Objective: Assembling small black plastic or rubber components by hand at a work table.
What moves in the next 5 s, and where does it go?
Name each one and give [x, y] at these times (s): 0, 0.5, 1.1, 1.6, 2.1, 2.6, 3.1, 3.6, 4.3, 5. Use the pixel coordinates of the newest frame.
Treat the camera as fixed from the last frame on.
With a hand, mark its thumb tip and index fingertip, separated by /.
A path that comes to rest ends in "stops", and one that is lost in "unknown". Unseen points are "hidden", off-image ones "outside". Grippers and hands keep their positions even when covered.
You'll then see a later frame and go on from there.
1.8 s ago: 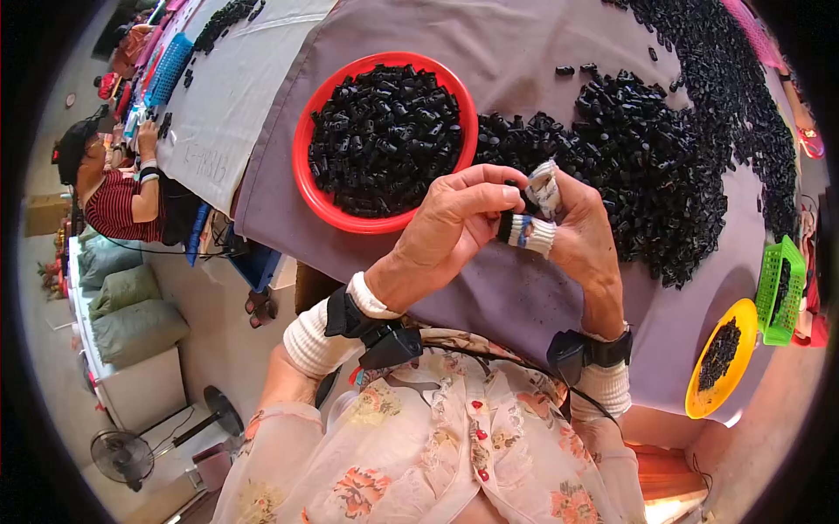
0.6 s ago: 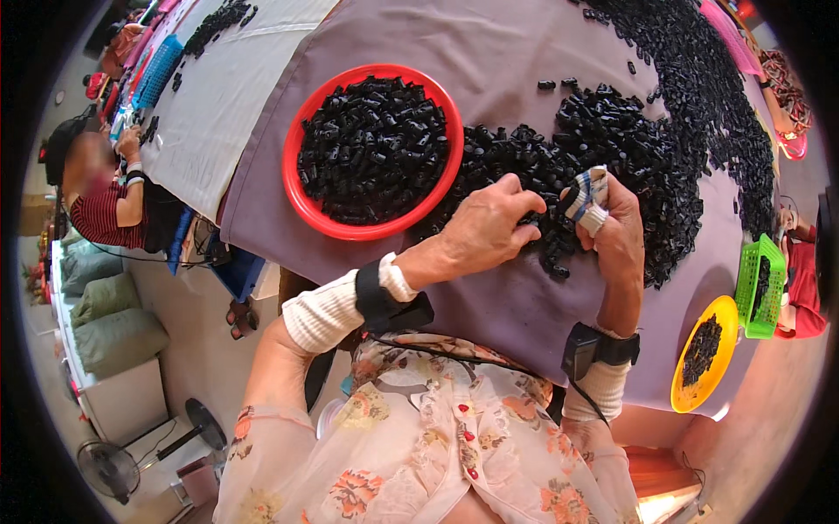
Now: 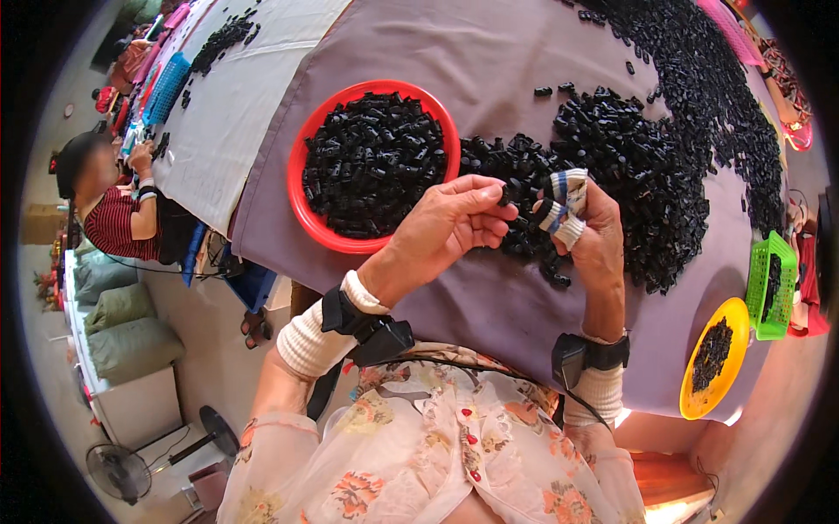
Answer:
small black rubber part: [507, 194] [518, 208] [526, 213] [510, 208] [512, 208] [511, 211] [509, 207] [506, 210] [504, 216] [503, 209]
left hand: [488, 187]/[501, 187] [499, 197]/[507, 200] [503, 202]/[514, 208] [489, 195]/[513, 200] [494, 195]/[512, 203] [495, 205]/[507, 204] [489, 196]/[510, 197] [487, 199]/[507, 186] stops
right hand: [539, 210]/[543, 195] [532, 219]/[532, 198] [538, 215]/[533, 194] [515, 228]/[516, 181] [508, 231]/[518, 193] [510, 232]/[520, 197] [504, 226]/[513, 195] [493, 244]/[513, 207] [488, 245]/[512, 218] [484, 237]/[503, 223]

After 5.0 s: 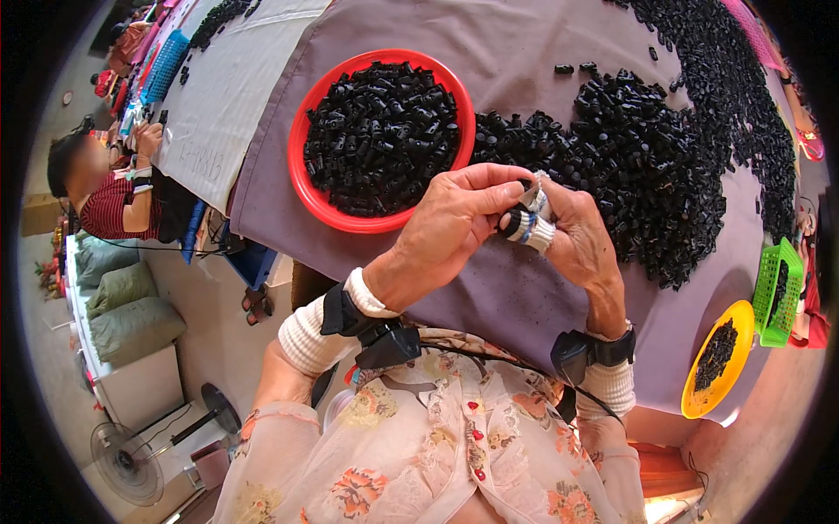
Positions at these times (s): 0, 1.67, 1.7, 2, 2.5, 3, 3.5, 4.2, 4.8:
left hand: [512, 185]/[528, 175] [513, 183]/[535, 176] [513, 182]/[534, 176] [514, 187]/[527, 170] [504, 177]/[526, 170] [501, 179]/[521, 170] [501, 180]/[521, 172] [504, 183]/[518, 166] [375, 118]/[375, 97]
right hand: [503, 223]/[522, 207] [515, 223]/[537, 194] [517, 219]/[541, 190] [514, 219]/[540, 181] [515, 212]/[539, 183] [502, 227]/[529, 197] [500, 227]/[526, 202] [503, 218]/[526, 190] [559, 185]/[575, 180]

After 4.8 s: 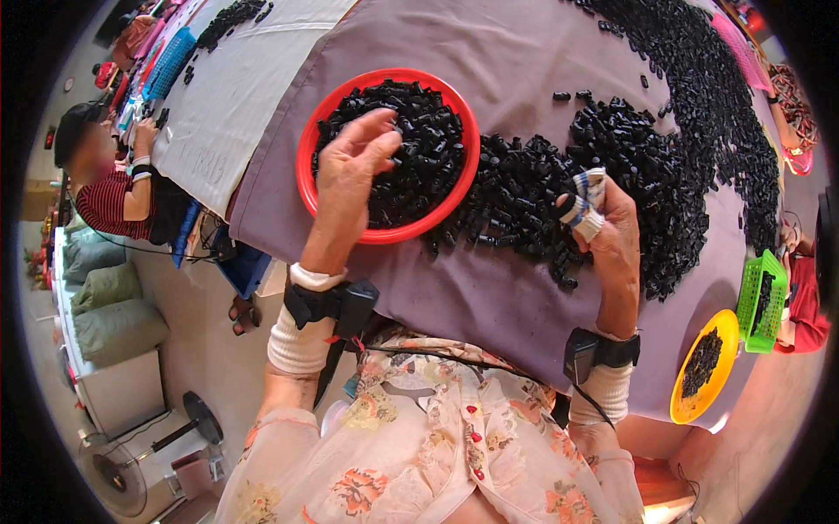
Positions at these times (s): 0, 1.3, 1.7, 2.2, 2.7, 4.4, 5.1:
left hand: [391, 133]/[390, 113] [498, 176]/[521, 175] [501, 183]/[521, 178] [505, 183]/[520, 176] [513, 195]/[525, 173] [505, 183]/[523, 173] [510, 191]/[528, 182]
right hand: [557, 203]/[572, 199] [525, 227]/[543, 208] [515, 230]/[529, 211] [518, 220]/[534, 208] [529, 209]/[536, 209] [520, 214]/[530, 206] [513, 234]/[534, 212]

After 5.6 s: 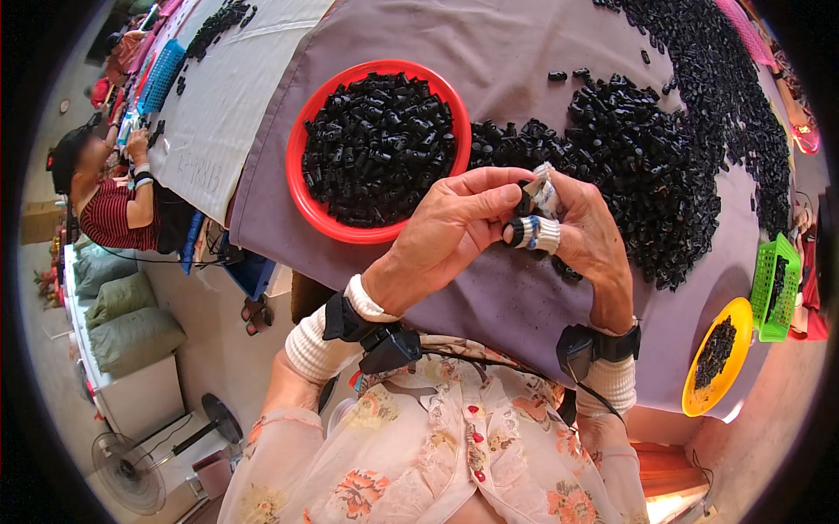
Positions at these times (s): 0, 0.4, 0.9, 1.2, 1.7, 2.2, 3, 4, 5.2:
small black rubber part: [523, 199] [522, 199] [526, 200] [525, 203] [521, 203] [521, 198] [521, 189] [515, 201] [504, 191]
left hand: [506, 187]/[526, 173] [506, 184]/[526, 173] [506, 187]/[526, 175] [506, 189]/[524, 177] [507, 185]/[524, 179] [503, 187]/[522, 179] [509, 191]/[517, 170] [501, 199]/[513, 174] [486, 192]/[501, 176]
right hand: [503, 233]/[533, 208] [502, 227]/[526, 206] [509, 232]/[532, 207] [504, 239]/[531, 210] [502, 235]/[527, 212] [500, 237]/[519, 213] [511, 227]/[526, 184] [503, 226]/[516, 189] [494, 222]/[508, 184]

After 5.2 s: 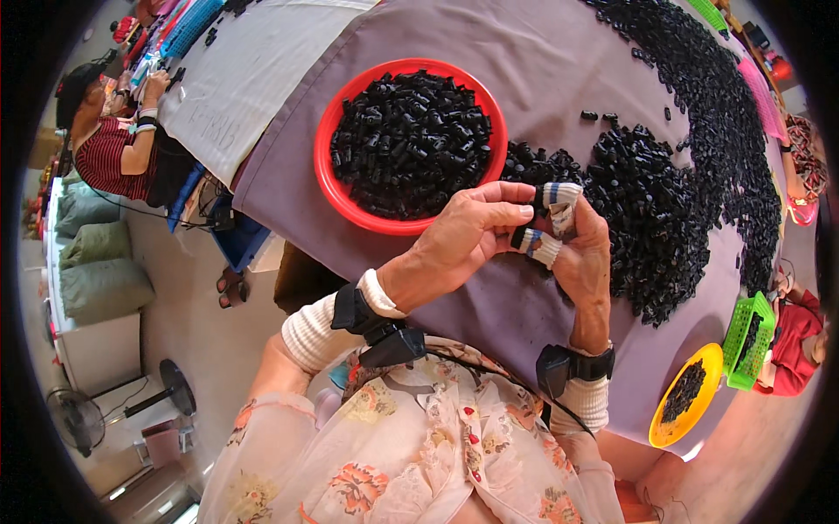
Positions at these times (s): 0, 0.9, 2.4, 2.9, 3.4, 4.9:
small black rubber part: hidden hidden [543, 227] [543, 216] [541, 217] [539, 205]
left hand: [520, 207]/[533, 195] [514, 203]/[528, 217] [531, 207]/[548, 205] [529, 202]/[543, 194] [533, 201]/[542, 195] [525, 194]/[537, 190]
right hand: [520, 236]/[539, 203] [525, 236]/[542, 196] [543, 251]/[560, 236] [538, 242]/[561, 218] [535, 240]/[552, 216] [542, 234]/[551, 211]

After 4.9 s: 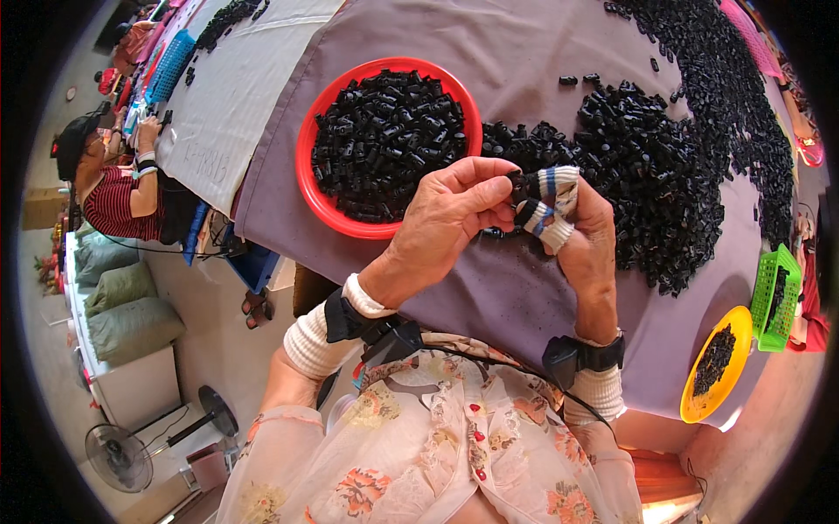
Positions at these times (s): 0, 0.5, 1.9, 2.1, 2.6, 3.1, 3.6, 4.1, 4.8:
small black rubber part: [516, 186] [524, 186] [530, 202] [531, 205] [533, 210] [531, 211] [529, 214] [530, 220] [529, 213]
small metal trimming blade: hidden hidden [543, 195] [543, 196] [541, 195] [537, 197] [536, 204] [538, 211] [532, 222]
left hand: [498, 177]/[513, 170] [505, 179]/[520, 169] [509, 189]/[529, 174] [510, 191]/[530, 175] [515, 194]/[535, 181] [512, 193]/[534, 186] [516, 196]/[534, 189] stops
right hand: [525, 216]/[532, 189] [528, 214]/[532, 186] [515, 236]/[536, 206] [514, 245]/[535, 208] [518, 248]/[539, 213] [517, 238]/[534, 213] [513, 243]/[528, 221] [513, 247]/[534, 226] [512, 248]/[534, 231]

